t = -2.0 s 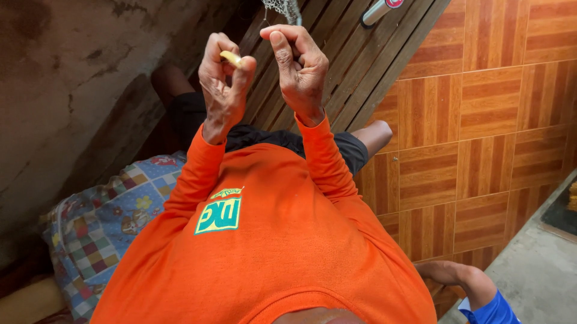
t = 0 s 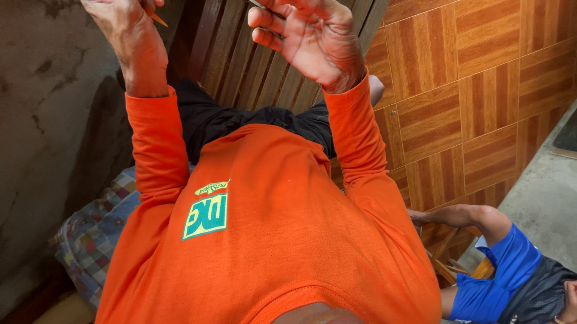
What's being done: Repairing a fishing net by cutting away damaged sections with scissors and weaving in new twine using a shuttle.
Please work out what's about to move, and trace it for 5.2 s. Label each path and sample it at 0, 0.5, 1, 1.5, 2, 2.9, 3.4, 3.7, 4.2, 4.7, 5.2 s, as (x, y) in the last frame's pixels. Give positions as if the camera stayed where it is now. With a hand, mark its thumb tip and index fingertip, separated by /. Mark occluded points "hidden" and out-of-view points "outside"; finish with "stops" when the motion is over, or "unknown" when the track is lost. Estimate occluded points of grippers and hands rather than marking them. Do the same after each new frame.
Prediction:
yellow netting shuttle: hidden hidden hidden (133, 45) (73, 75) (169, 36) (210, 19) (201, 14) (191, 11) (204, 29) outside
pale mesh fishing net: hidden hidden hidden (235, 11) outside hidden hidden hidden hidden hidden outside
right hand: (302, 2)/outside (305, 4)/(271, 3) (311, 6)/(291, 17) (261, 41)/(249, 50) (190, 8)/(179, 10) (217, 19)/(214, 14) (220, 10)/outside (231, 13)/(230, 0) (218, 35)/(218, 24) (207, 26)/(203, 19) (212, 14)/(209, 9)

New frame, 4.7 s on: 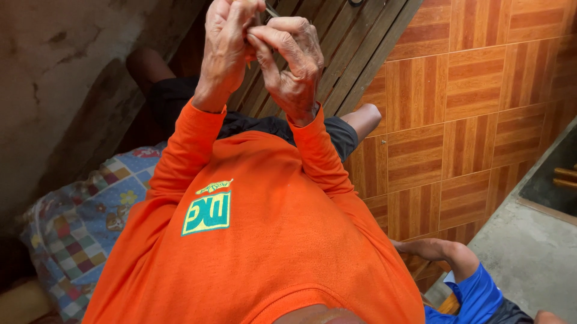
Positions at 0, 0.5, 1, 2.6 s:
yellow netting shuttle: (245, 38) outside outside (204, 37)
left hand: outside/(258, 15) outside/(245, 14) (251, 8)/(244, 19) (217, 32)/(208, 50)
right hand: (255, 36)/(253, 30) (262, 27)/(260, 22) (264, 19)/(265, 17) (248, 23)/(254, 31)

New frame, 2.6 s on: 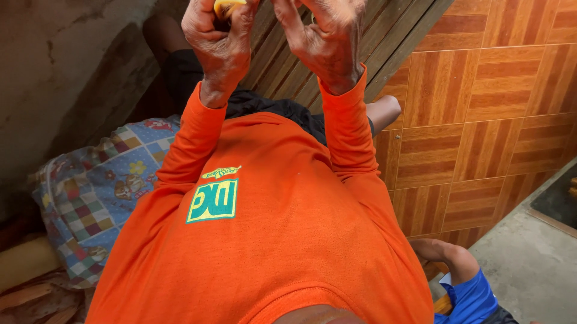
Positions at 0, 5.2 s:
yellow netting shuttle: (228, 7) (223, 82)
left hand: (242, 3)/(231, 22) (230, 26)/(233, 14)
right hand: outside/(283, 5) outside

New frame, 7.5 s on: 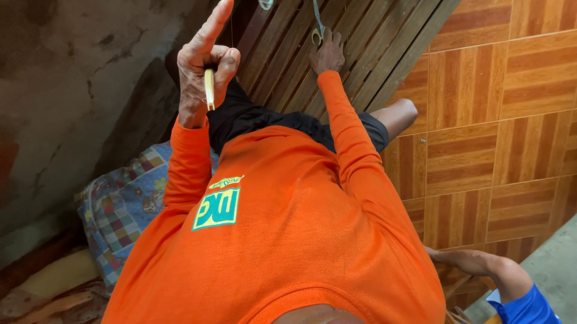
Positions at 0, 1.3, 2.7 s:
yellow netting shuttle: (209, 88) (191, 110) (202, 84)
scissors with yellow handles: (319, 24) (267, 49) (308, 37)
left hand: (237, 50)/(224, 7) (235, 77)/(221, 26) (222, 51)/(213, 18)
right hand: (318, 40)/(328, 25) (259, 69)/(268, 33) (308, 51)/(321, 39)

